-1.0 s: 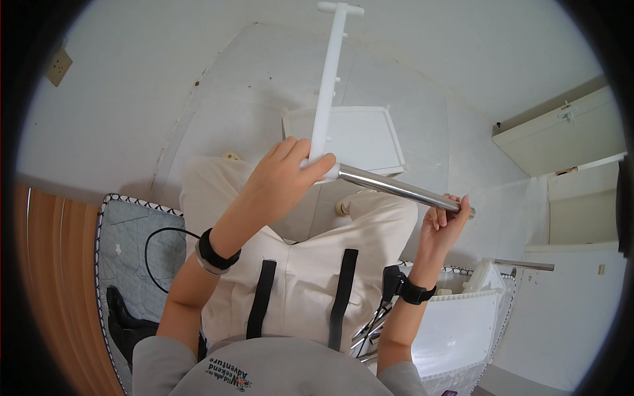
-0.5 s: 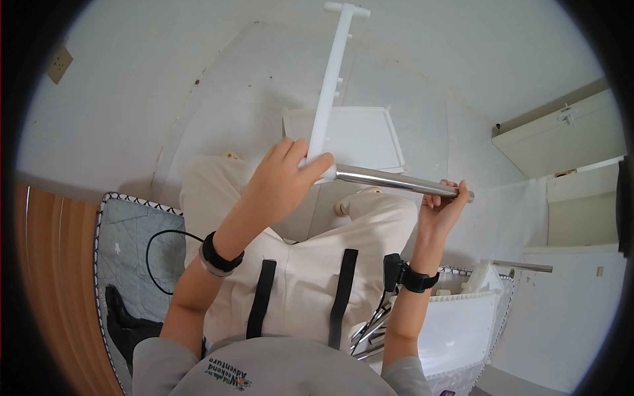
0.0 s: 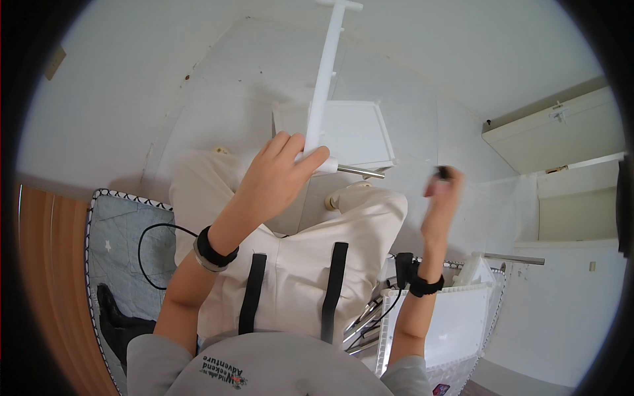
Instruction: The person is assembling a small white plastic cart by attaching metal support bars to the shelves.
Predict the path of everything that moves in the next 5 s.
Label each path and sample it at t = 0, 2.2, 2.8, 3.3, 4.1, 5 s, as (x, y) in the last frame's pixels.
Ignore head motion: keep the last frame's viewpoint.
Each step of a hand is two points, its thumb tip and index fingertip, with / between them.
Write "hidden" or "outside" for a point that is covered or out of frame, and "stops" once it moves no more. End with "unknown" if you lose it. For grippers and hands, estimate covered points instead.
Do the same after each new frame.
white plastic shelf with corner pegs: (324, 81) (320, 93) (325, 106) (327, 108) (318, 169) (314, 140)
chrome metal tube: (443, 174) (400, 188) (400, 209) (399, 214) (385, 264) (384, 229)
left hand: (304, 172)/(318, 155) (308, 183)/(319, 164) (321, 210)/(331, 185) (321, 218)/(333, 186) (328, 106)/(321, 81) (324, 140)/(329, 98)
right hand: (436, 179)/(436, 172) (339, 187)/(356, 168) (339, 207)/(360, 193) (337, 213)/(360, 208) (331, 276)/(345, 262) (334, 242)/(343, 231)

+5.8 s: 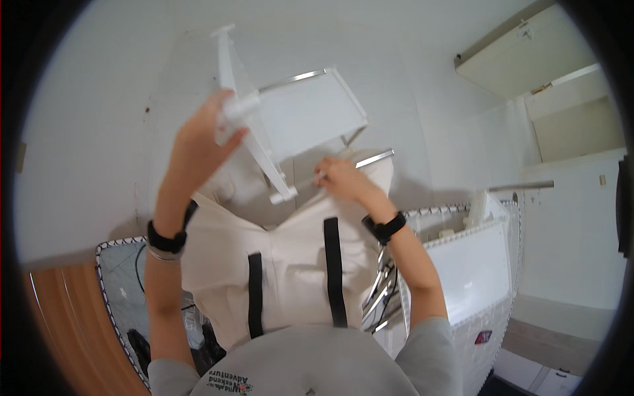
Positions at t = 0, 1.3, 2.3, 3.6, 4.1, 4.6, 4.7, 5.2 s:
white plastic shelf with corner pegs: (246, 124) (242, 125) (239, 125) (233, 135) (226, 142) stops
chrome metal tube: (352, 166) (305, 172) (295, 175) hidden hidden hidden hidden hidden
chrome metal tube: hidden hidden (382, 273) (325, 163) (320, 169) (314, 173) stops
left hand: (243, 129)/(230, 95) (255, 169)/(259, 150) (259, 177)/(259, 160) (261, 201)/(260, 186) (256, 202)/(253, 186) (258, 213)/(251, 199) stops
right hand: (318, 181)/(319, 173) (381, 268)/(382, 256) (382, 256)/(394, 248) (287, 178)/(278, 159) (282, 190)/(273, 171) (278, 201)/(273, 185) stops

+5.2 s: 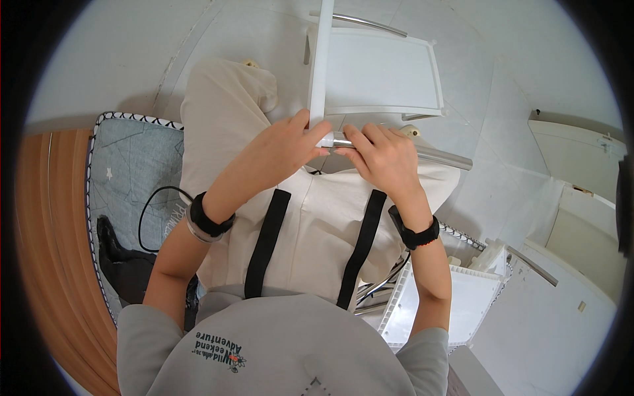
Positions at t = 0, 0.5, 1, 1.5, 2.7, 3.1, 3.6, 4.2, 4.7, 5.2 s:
white plastic shelf with corner pegs: (320, 59) (320, 59) (325, 61) (326, 59) (325, 54) (325, 52) (328, 49) (321, 65) (311, 71) (310, 72)
chrome metal tube: (404, 148) (402, 152) (402, 157) (403, 154) (396, 163) (395, 164) (394, 164) (384, 165) (387, 148) (383, 149)
left hand: (324, 156)/(320, 133) (321, 153)/(329, 129) (325, 159)/(331, 138) (327, 152)/(329, 94) (333, 114)/(307, 109) (329, 114)/(307, 116) (327, 114)/(306, 115) (318, 111)/(297, 106) (305, 92)/(290, 94) (303, 92)/(285, 97)
right hand: (342, 150)/(353, 132) (339, 150)/(351, 137) (342, 157)/(352, 141) (341, 154)/(352, 137) (331, 159)/(348, 147) (328, 160)/(348, 151) (325, 158)/(346, 153) (457, 204)/(460, 199) (390, 273)/(392, 275) (402, 259)/(415, 251)

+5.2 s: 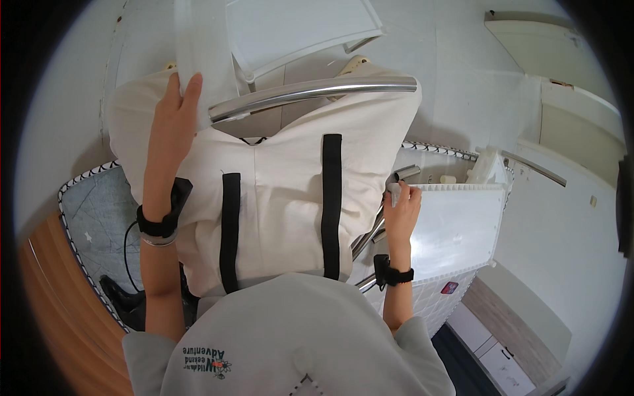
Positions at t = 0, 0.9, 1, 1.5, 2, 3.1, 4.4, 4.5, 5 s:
white plastic shelf with corner pegs: (201, 49) (198, 49) (200, 51) (200, 46) (197, 46) (201, 30) (172, 17) (165, 18) outside
chrome metal tube: hidden hidden hidden hidden hidden (277, 101) (271, 66) (264, 69) outside
chrome metal tube: (315, 89) (307, 91) (308, 91) (310, 86) (317, 85) (310, 136) (316, 146) (315, 150) (350, 82)
chrome metal tube: hidden (377, 224) (377, 224) (377, 224) (416, 216) (324, 130) (328, 138) (327, 143) (365, 90)
white plastic shelf with ribbed rim: (449, 230) (469, 237) (474, 240) (463, 248) stops
left hand: (198, 73)/(191, 86) (191, 78)/(188, 91) (192, 77)/(190, 90) (193, 75)/(190, 84) (199, 79)/(195, 84) (207, 93)/(189, 81) unknown
right hand: (390, 196)/(400, 184) (443, 202)/(451, 198) (451, 206)/(458, 202) (405, 192)/(409, 197) (431, 182)/(435, 187) (283, 148)/(262, 135) (287, 159)/(266, 148) (288, 163)/(266, 152) (312, 97)/(301, 89)

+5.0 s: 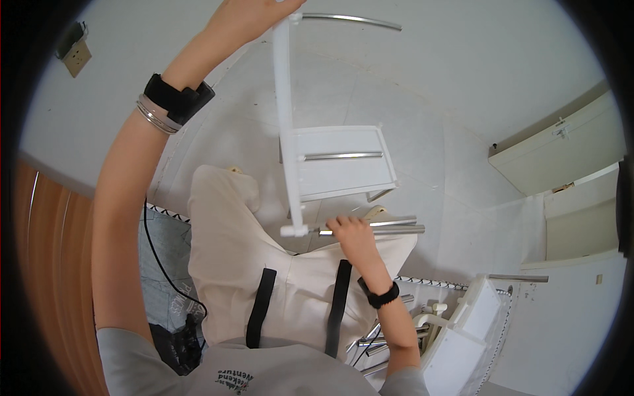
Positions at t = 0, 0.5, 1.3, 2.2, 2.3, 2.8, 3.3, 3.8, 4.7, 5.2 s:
white plastic shelf with corner pegs: (285, 114) (303, 125) (316, 118) (305, 139) (302, 141) (287, 154) (287, 155) (288, 154) (287, 163) (287, 165)
chrome metal tube: (342, 155) (330, 138) (342, 147) (336, 147) (335, 148) (323, 149) stops
chrome metal tube: (365, 225) (322, 205) (321, 216) (321, 217) (320, 216) (316, 218) stops
chrome metal tube: (372, 231) (384, 224) (379, 216) (358, 241) (357, 244) (354, 247) (351, 250) (352, 248) (352, 251) (350, 256)
left hand: (303, 0)/outside (325, 97)/(328, 74) (304, 193)/(324, 151) (303, 204)/(281, 169) (302, 209)/(280, 174) (289, 219)/(273, 188) (290, 220)/(274, 191) (288, 217)/(273, 189) (292, 227)/(276, 204) (292, 230)/(284, 205)
right hand: (339, 232)/(333, 225) (357, 218)/(352, 209) (338, 211)/(342, 183) (308, 243)/(317, 224) (306, 247)/(316, 228) (299, 255)/(309, 236) (297, 257)/(309, 242) (296, 255)/(311, 245) (300, 262)/(316, 248) (296, 265)/(316, 252)

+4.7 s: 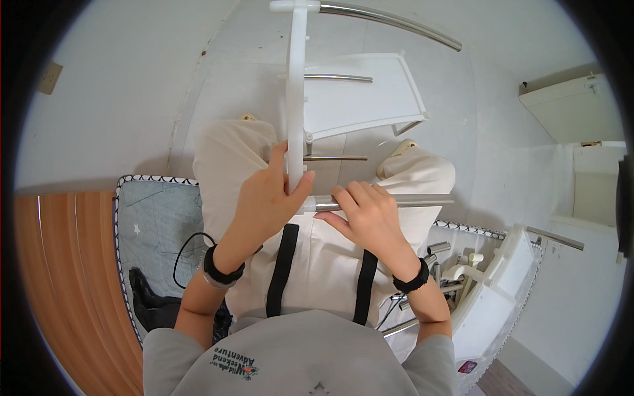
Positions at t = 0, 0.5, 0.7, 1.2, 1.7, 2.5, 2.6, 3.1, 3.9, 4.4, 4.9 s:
white plastic shelf with corner pegs: (295, 99) (295, 102) (295, 105) (296, 108) (295, 106) (287, 103) (288, 104) (299, 104) (361, 104) (401, 105) (419, 113)
chrome metal tube: (336, 158) (335, 158) (334, 158) (333, 163) (333, 160) (329, 159) (331, 160) (338, 161) (318, 154) (309, 151) (319, 152)
chrome metal tube: (385, 201) (383, 206) (382, 209) (380, 210) (381, 210) (373, 204) (375, 205) (387, 206) hidden hidden (467, 229)
left hand: (310, 176)/(288, 150) (310, 180)/(297, 150) (307, 182)/(294, 150) (306, 182)/(295, 149) (307, 185)/(294, 151) (296, 178)/(282, 146) (298, 178)/(284, 145) (315, 186)/(298, 149) (307, 126)/(302, 108) (290, 119)/(276, 113) (309, 110)/(302, 116)
right hand: (324, 216)/(341, 197) (320, 220)/(342, 203) (317, 222)/(339, 206) (319, 220)/(343, 209) (320, 221)/(342, 209) (385, 212)/(391, 198) (370, 213)/(375, 199) (326, 206)/(330, 206) (395, 200)/(402, 194) (468, 200)/(472, 198) (485, 217)/(490, 214)

